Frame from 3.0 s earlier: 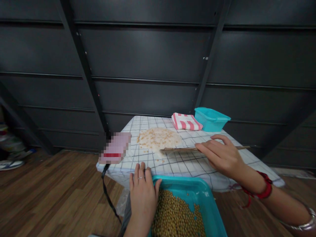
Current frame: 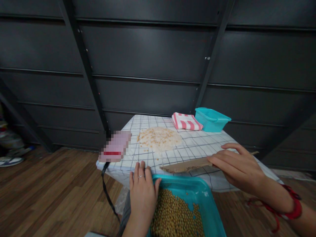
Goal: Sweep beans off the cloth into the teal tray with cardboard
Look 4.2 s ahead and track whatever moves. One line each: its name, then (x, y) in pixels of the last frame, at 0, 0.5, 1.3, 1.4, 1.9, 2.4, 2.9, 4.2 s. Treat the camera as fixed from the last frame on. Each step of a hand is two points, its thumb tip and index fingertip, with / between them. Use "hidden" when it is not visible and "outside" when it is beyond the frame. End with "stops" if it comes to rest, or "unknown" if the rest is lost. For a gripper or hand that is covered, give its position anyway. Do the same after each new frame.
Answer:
brown cardboard strip: (204, 163) (213, 170) (201, 156) (200, 159) (199, 149) (193, 151) (192, 151) (191, 154)
right hand: (220, 160)/(207, 162) (233, 165)/(217, 169) (213, 157)/(202, 156) (211, 160)/(201, 160) (206, 148)/(197, 148) (201, 151)/(191, 150) (202, 150)/(190, 148) (203, 154)/(192, 153)

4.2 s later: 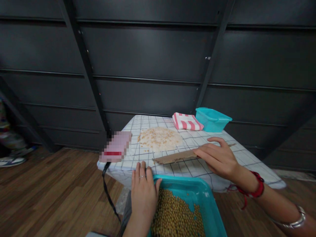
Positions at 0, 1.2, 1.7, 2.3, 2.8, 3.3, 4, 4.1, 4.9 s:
brown cardboard strip: (192, 155) (185, 150) (198, 153) (200, 157) (198, 122) (195, 126) (199, 127) (200, 125) (198, 131)
left hand: (158, 177)/(150, 168) (159, 177)/(148, 164) (159, 177)/(148, 163) (159, 177)/(148, 164) (159, 176)/(150, 163) (160, 176)/(152, 163) stops
right hand: (204, 154)/(193, 153) (196, 148)/(188, 149) (214, 150)/(205, 152) (218, 147)/(209, 151) (200, 118)/(193, 116) (200, 123)/(190, 120) (204, 121)/(194, 120) (205, 121)/(195, 119) (204, 124)/(194, 123)

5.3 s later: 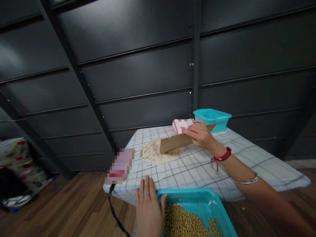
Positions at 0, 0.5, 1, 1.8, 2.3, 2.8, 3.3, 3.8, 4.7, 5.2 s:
brown cardboard strip: (186, 140) (187, 141) (189, 144) (190, 147) (194, 150) (195, 152) (197, 155) (201, 154) (207, 157) (209, 162)
small cluster of yellow beans: (172, 154) (171, 158) (172, 159) (172, 164) (175, 167) (175, 169) (176, 172) (176, 173) (179, 174) (180, 178)
right hand: (190, 132)/(181, 134) (191, 133)/(182, 135) (195, 136)/(186, 138) (198, 139)/(188, 141) (204, 142)/(194, 144) (205, 145)/(194, 146) (209, 147)/(197, 150) (214, 146)/(201, 148) (219, 149)/(207, 151) (222, 155)/(211, 157)

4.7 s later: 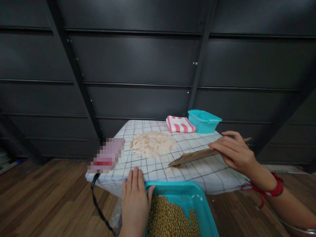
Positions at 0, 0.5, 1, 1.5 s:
brown cardboard strip: (206, 153) (209, 158) (213, 156) (215, 163)
small cluster of yellow beans: (176, 167) (178, 171) (178, 172) (180, 173)
right hand: (219, 146)/(208, 147) (222, 152)/(212, 153) (228, 152)/(215, 152) (230, 158)/(217, 159)

